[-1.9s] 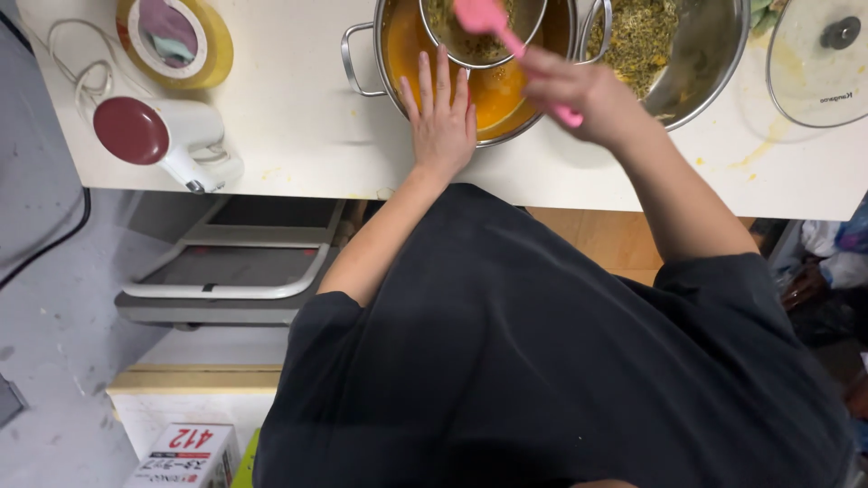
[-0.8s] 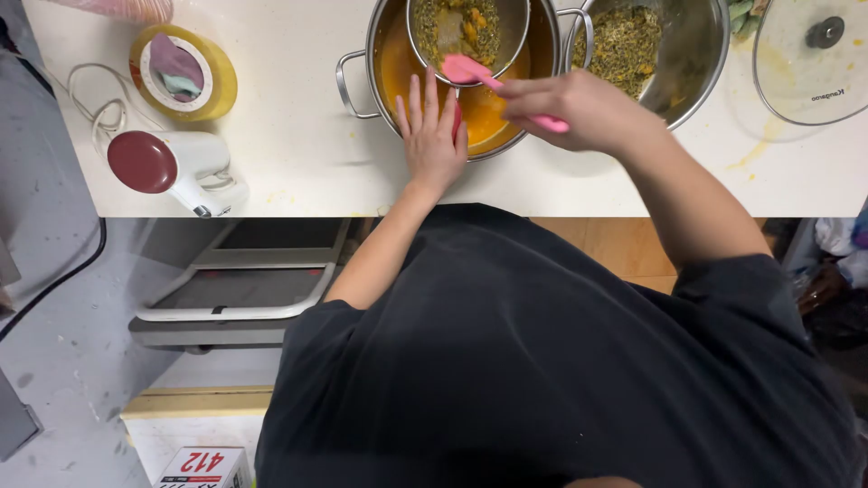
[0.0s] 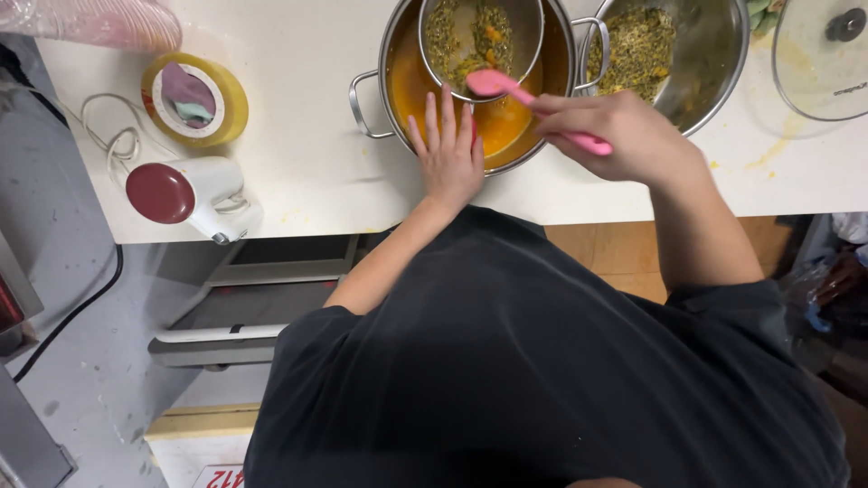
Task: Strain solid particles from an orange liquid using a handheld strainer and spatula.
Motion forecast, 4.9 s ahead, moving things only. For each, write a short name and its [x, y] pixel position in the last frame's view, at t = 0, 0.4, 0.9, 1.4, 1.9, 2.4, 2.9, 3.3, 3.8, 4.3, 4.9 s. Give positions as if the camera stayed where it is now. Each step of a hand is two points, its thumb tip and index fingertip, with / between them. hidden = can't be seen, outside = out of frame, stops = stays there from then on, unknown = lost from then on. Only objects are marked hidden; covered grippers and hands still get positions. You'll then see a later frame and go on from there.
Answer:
pink silicone spatula: [530, 102] [519, 105] [488, 74] [497, 100] [523, 72] [527, 103] [504, 73] [479, 88] [510, 80] [498, 84] [533, 77]
right hand: [545, 140]/[537, 128] [532, 145]/[521, 130] [514, 134]/[499, 117] [520, 132]/[511, 122] [540, 125]/[533, 115] [547, 140]/[541, 130] [516, 125]/[509, 115] [498, 136]/[487, 124] [519, 130]/[510, 119] [521, 124]/[515, 112] [546, 128]/[534, 120]

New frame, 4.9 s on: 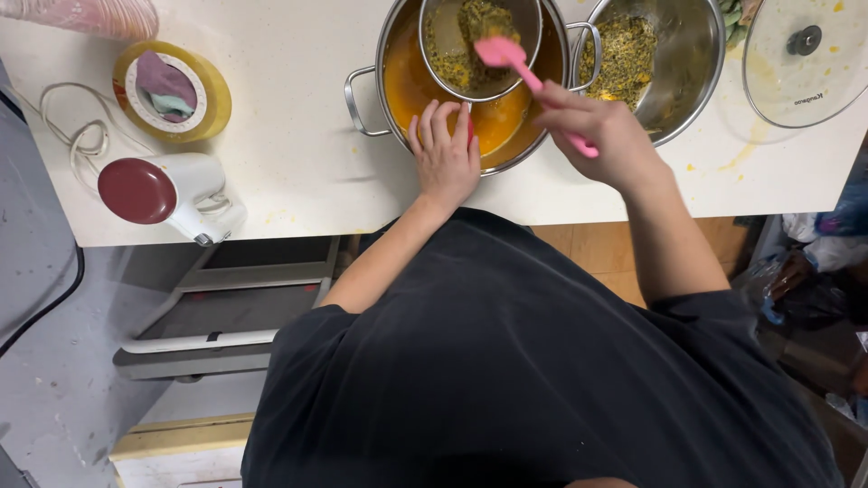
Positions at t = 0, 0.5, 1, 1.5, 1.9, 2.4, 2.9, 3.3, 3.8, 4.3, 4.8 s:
pink silicone spatula: [532, 83] [531, 60] [550, 40] [532, 73] [549, 50] [535, 45] [550, 41] [505, 82] [518, 69] [502, 95] [548, 76]
right hand: [542, 134]/[531, 126] [540, 114]/[535, 105] [563, 71]/[554, 65] [586, 62]/[578, 59] [579, 35]/[569, 46] [585, 34]/[574, 48] [570, 32]/[567, 37] [530, 124]/[522, 101] [538, 116]/[530, 102] [525, 132]/[523, 116] [554, 119]/[551, 107]

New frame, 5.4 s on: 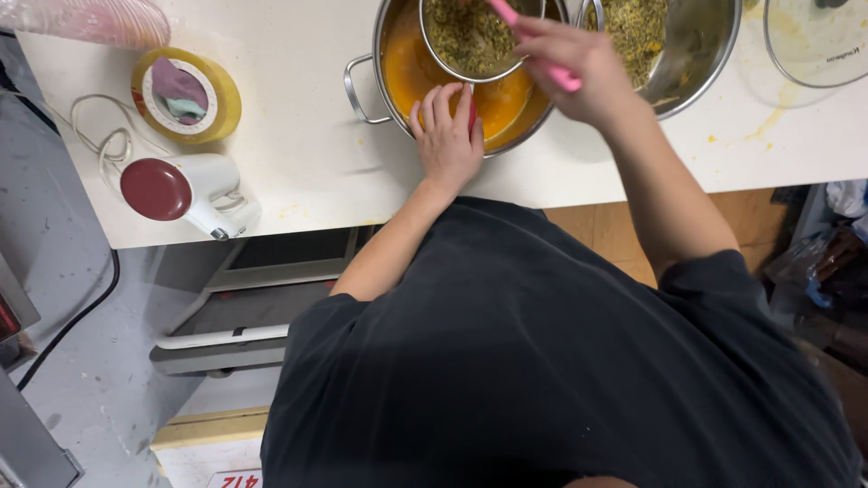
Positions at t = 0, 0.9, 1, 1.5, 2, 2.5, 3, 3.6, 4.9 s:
pink silicone spatula: [518, 26] [555, 9] [544, 22] [543, 16] [545, 0] outside [563, 12] [567, 9] [559, 10]
right hand: [527, 72]/[525, 62] outside/[581, 2] [587, 7]/[572, 13] [571, 6]/[561, 9] [573, 1]/[561, 1] outside outside outside [571, 12]/[554, 15]

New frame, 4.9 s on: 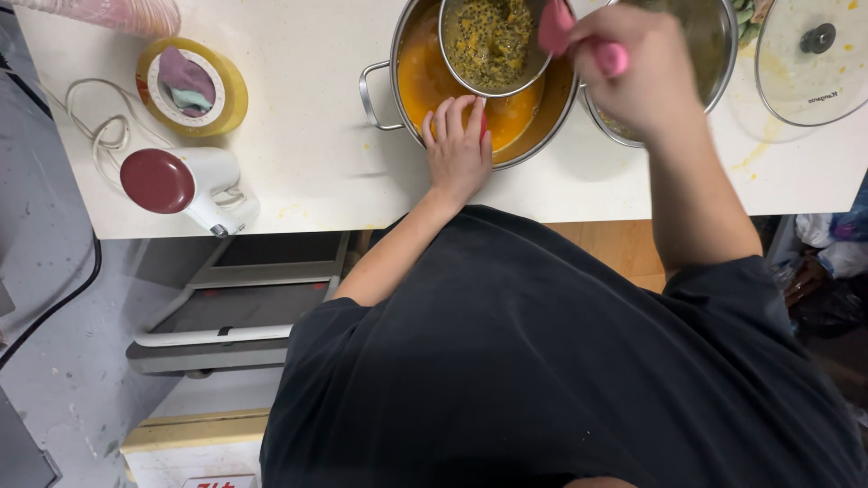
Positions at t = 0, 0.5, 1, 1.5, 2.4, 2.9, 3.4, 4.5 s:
pink silicone spatula: [576, 39] [541, 38] [573, 31] [582, 50] [596, 32] [550, 29] [499, 25] [550, 116]
metal strainer with red handle: [495, 47] [494, 51] [490, 56] [491, 55] [483, 47] [493, 57] [479, 58] [471, 86]
left hand: [487, 135]/[479, 99] [487, 138]/[479, 102] [484, 141]/[475, 105] [484, 141]/[475, 105] [467, 129]/[454, 126] [450, 132]/[438, 131] [437, 131]/[427, 131] [456, 167]/[449, 167]
right hand: [588, 42]/[572, 44] [596, 26]/[590, 27] [613, 14]/[604, 23] [616, 44]/[611, 31] [642, 36]/[630, 29] unknown

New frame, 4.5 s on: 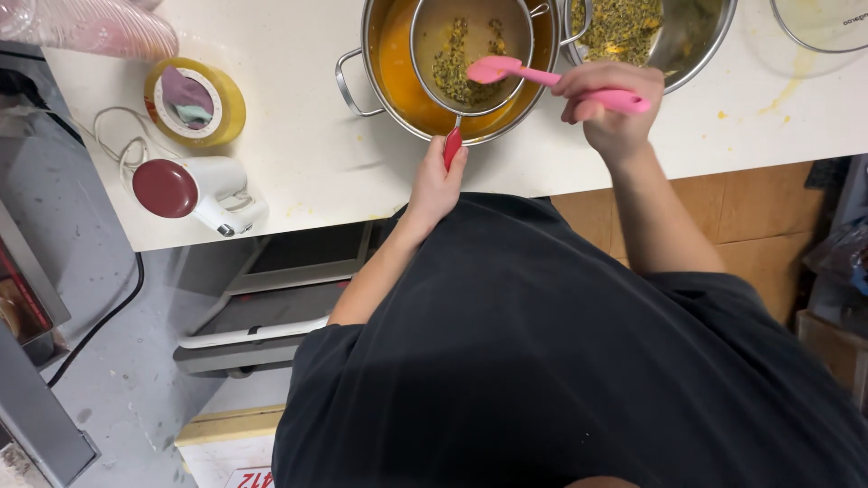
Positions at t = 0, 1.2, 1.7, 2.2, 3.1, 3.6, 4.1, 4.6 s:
pink silicone spatula: [547, 79] [567, 40] [552, 66] [523, 81] [532, 69] [529, 45] [515, 48] [517, 45]
metal strainer with red handle: [471, 64] [474, 62] [491, 51] [484, 47] [488, 48] [486, 40] stops
left hand: [464, 148]/[458, 149] [466, 134]/[455, 136] [481, 127]/[469, 130] [472, 130]/[461, 134] [479, 131]/[469, 136] [478, 126]/[467, 133] stops
right hand: [584, 109]/[572, 93] [613, 68]/[630, 60] [587, 96]/[586, 83] [555, 102]/[532, 123] [574, 87]/[552, 69] [578, 70]/[545, 52] [562, 71]/[537, 59] [561, 67]/[535, 61]

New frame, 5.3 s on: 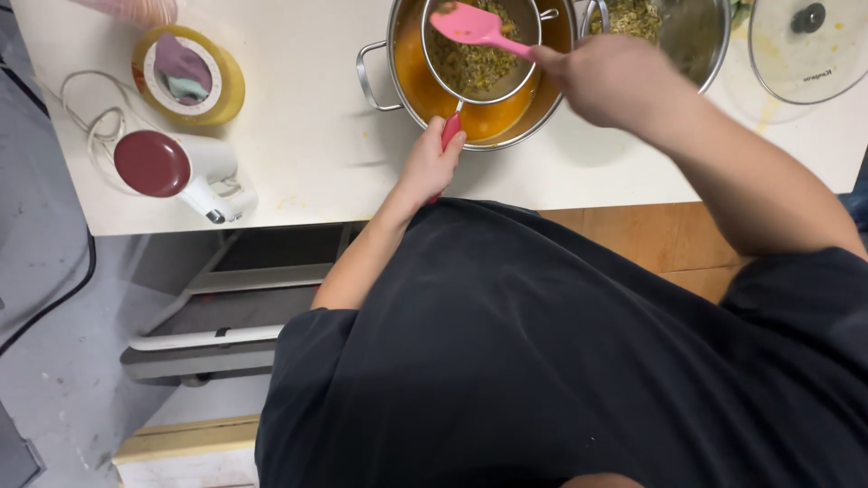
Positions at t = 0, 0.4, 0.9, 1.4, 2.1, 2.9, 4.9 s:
pink silicone spatula: [513, 47] [502, 62] [510, 82] [530, 58] [537, 71] [552, 57] [574, 68]
metal strainer with red handle: [479, 53] [481, 53] [474, 48] [480, 59] [481, 66] [490, 69] [481, 77]
right hand: [564, 79]/[536, 56] [545, 92]/[520, 76] [555, 97]/[525, 72] [569, 99]/[534, 70] [579, 105]/[554, 75] [582, 100]/[567, 72] [583, 73]/[591, 76]

